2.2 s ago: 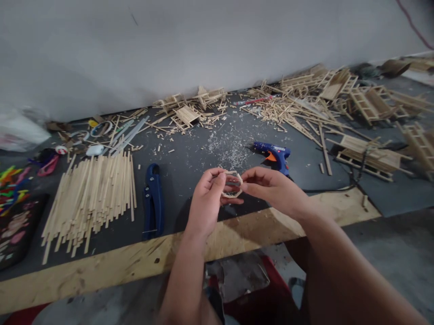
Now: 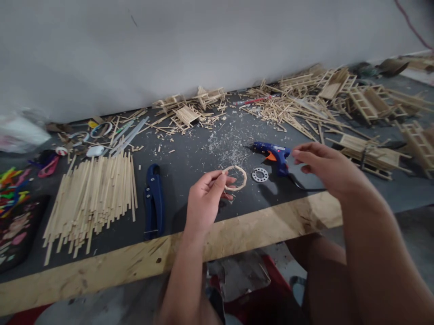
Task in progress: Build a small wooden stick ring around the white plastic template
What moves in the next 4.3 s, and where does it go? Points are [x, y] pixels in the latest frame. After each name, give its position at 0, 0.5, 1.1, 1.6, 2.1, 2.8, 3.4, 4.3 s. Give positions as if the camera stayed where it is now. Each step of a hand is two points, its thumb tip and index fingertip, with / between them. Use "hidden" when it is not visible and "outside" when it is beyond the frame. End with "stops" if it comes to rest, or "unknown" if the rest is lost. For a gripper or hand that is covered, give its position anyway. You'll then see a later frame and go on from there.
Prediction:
small wooden stick ring: [235, 178] [226, 177] [240, 178] [243, 181] [242, 178] [225, 168] stops
blue hot glue gun: [274, 153] [282, 148] [274, 160] [271, 160] [271, 160] [272, 169] stops
left hand: [227, 176]/[229, 173] [217, 175]/[220, 172] [233, 176]/[234, 174] [237, 176]/[239, 175] [235, 175]/[237, 173] [216, 169]/[219, 167] stops
right hand: [291, 153]/[292, 155] [273, 161]/[279, 154] [255, 171]/[260, 168] [253, 173]/[257, 171] [254, 171]/[257, 169] [255, 180]/[262, 186] [254, 181]/[263, 189] [256, 182]/[264, 189]

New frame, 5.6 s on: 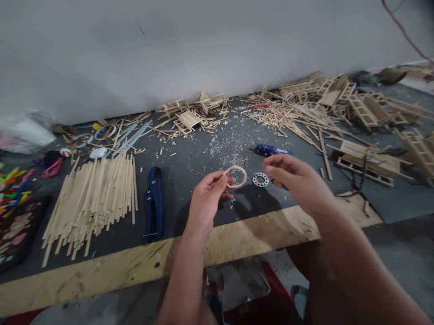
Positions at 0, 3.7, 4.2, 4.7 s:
small wooden stick ring: [235, 177] hidden hidden [250, 184]

